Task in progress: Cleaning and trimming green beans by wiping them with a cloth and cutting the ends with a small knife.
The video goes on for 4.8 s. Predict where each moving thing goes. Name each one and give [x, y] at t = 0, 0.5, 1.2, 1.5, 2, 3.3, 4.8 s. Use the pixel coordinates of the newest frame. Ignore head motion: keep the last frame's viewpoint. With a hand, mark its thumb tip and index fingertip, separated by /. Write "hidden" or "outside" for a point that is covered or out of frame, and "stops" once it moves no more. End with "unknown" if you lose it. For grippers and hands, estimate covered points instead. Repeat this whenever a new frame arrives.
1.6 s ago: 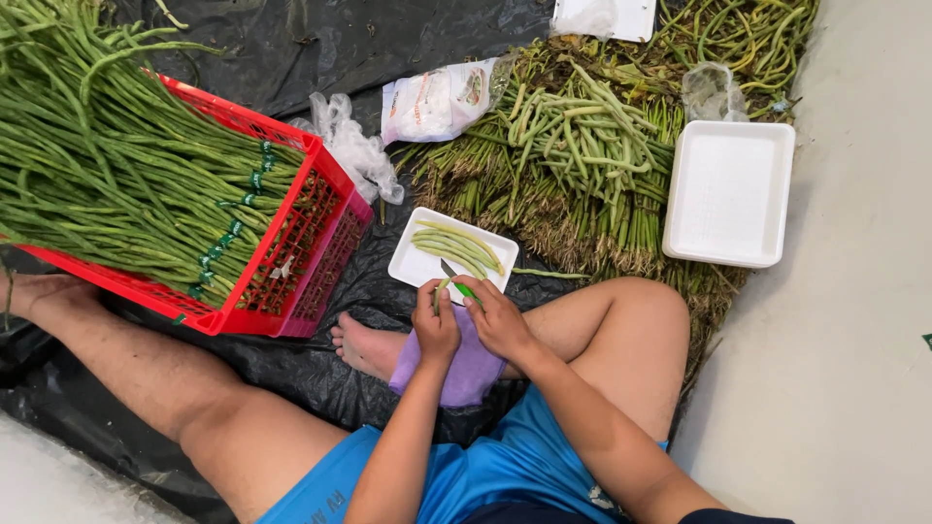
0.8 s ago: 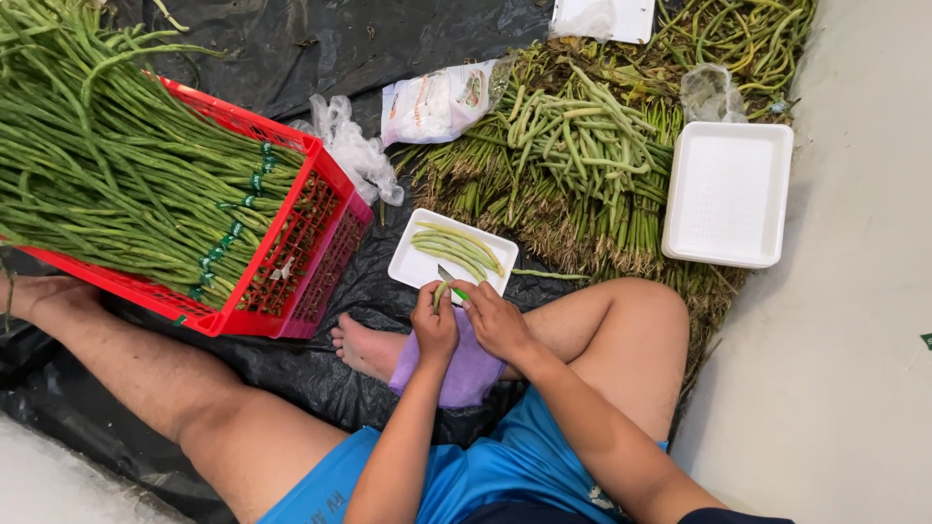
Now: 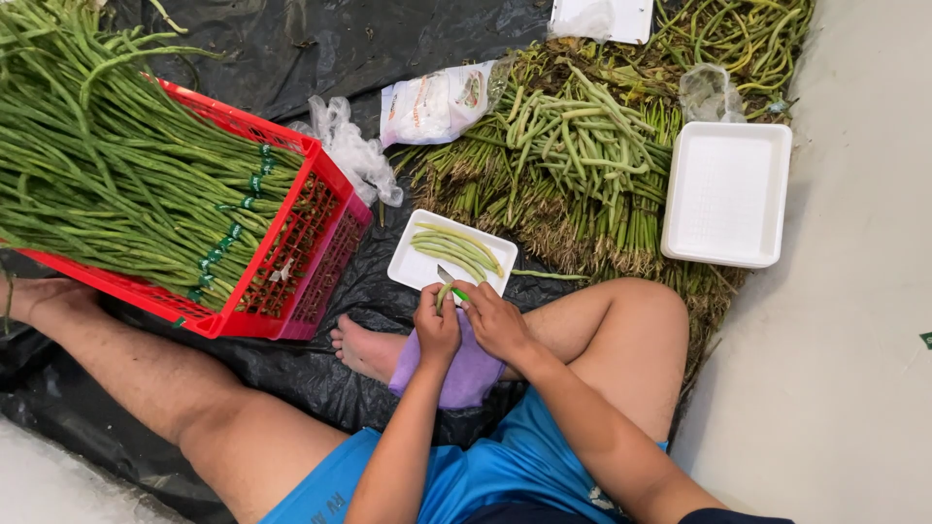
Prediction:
left hand: [449, 293]/[451, 291] [453, 295]/[456, 294] [455, 297]/[464, 301] [456, 297]/[466, 300] [464, 299]/[467, 301] [450, 291]/[458, 297] [447, 290]/[454, 293]
right hand: [465, 305]/[453, 285] [462, 304]/[453, 288] [464, 302]/[458, 297] [465, 300]/[463, 298] [472, 293]/[473, 292] [479, 293]/[479, 292] [499, 271]/[521, 230]

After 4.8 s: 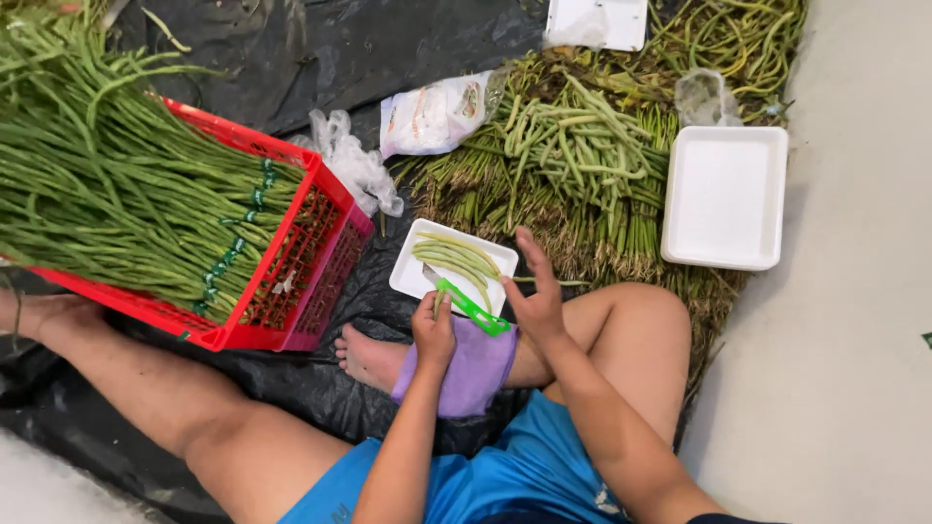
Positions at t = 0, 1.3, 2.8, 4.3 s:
small green-handled knife: [465, 301] [461, 291] [506, 265] [502, 265]
single green bean: [438, 303] [442, 301] [482, 285] [479, 282]
left hand: [448, 293]/[455, 297] [453, 293]/[460, 297] [470, 300]/[479, 301] [464, 295]/[474, 299]
right hand: [500, 275]/[523, 234] [468, 317]/[461, 282] [493, 280]/[502, 253] [491, 282]/[498, 256]

